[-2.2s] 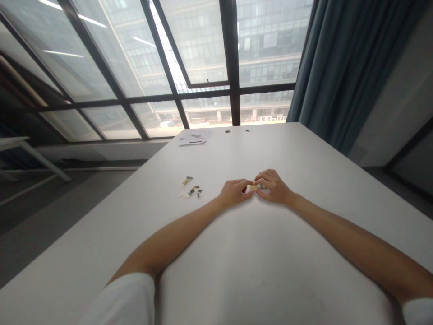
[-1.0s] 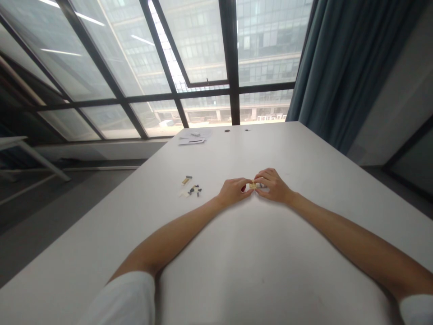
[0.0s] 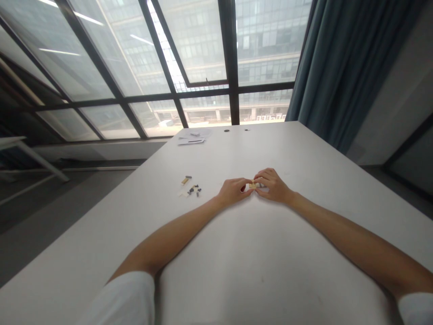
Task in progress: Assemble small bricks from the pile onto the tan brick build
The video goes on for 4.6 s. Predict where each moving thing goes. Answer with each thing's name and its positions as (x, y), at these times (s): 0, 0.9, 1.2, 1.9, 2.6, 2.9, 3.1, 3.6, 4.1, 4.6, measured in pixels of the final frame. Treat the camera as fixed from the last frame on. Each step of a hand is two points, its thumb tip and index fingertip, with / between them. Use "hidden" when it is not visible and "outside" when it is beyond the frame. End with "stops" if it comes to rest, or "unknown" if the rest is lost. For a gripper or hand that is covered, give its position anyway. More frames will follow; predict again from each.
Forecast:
small tan brick: (254, 182) (254, 182) (254, 182) (254, 182) (261, 176) (271, 172) (269, 178) (268, 182) stops
right hand: (257, 188)/(253, 185) (257, 187)/(255, 184) (257, 187)/(254, 184) (256, 187)/(254, 184) (263, 179)/(262, 175) (271, 173)/(272, 172) (271, 180)/(270, 178) (271, 184)/(269, 182) stops

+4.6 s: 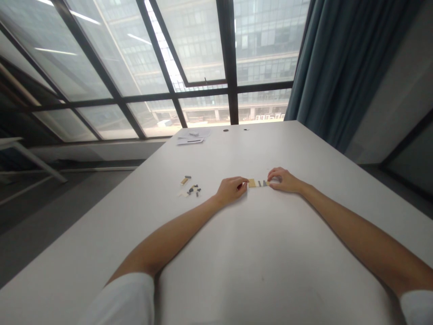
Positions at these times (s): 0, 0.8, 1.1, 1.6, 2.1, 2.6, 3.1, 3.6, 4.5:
left hand: (244, 185)/(248, 183) (245, 185)/(248, 184) (244, 184)/(247, 184) (240, 183)/(242, 182) (240, 184)/(242, 181) (240, 183)/(242, 181) (229, 180)/(229, 179) (190, 187)/(190, 184) (195, 185)/(198, 178)
right hand: (270, 184)/(269, 182) (270, 184)/(268, 182) (270, 177)/(268, 179) (280, 173)/(275, 172) stops

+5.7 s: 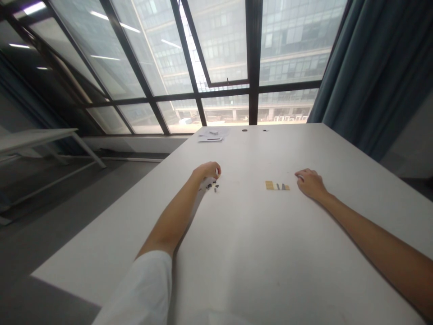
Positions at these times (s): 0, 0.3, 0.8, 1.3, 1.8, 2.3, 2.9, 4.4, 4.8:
small cream brick: (218, 176) (218, 174) (235, 172) (261, 186) (267, 188) stops
left hand: (216, 179)/(219, 175) (217, 177)/(219, 174) (236, 174)/(235, 170) (263, 190)/(264, 185) (266, 192)/(267, 186) stops
right hand: (300, 178)/(295, 175) (300, 178)/(295, 175) (299, 178)/(294, 175) (294, 175)/(291, 171) (272, 192)/(269, 187) stops

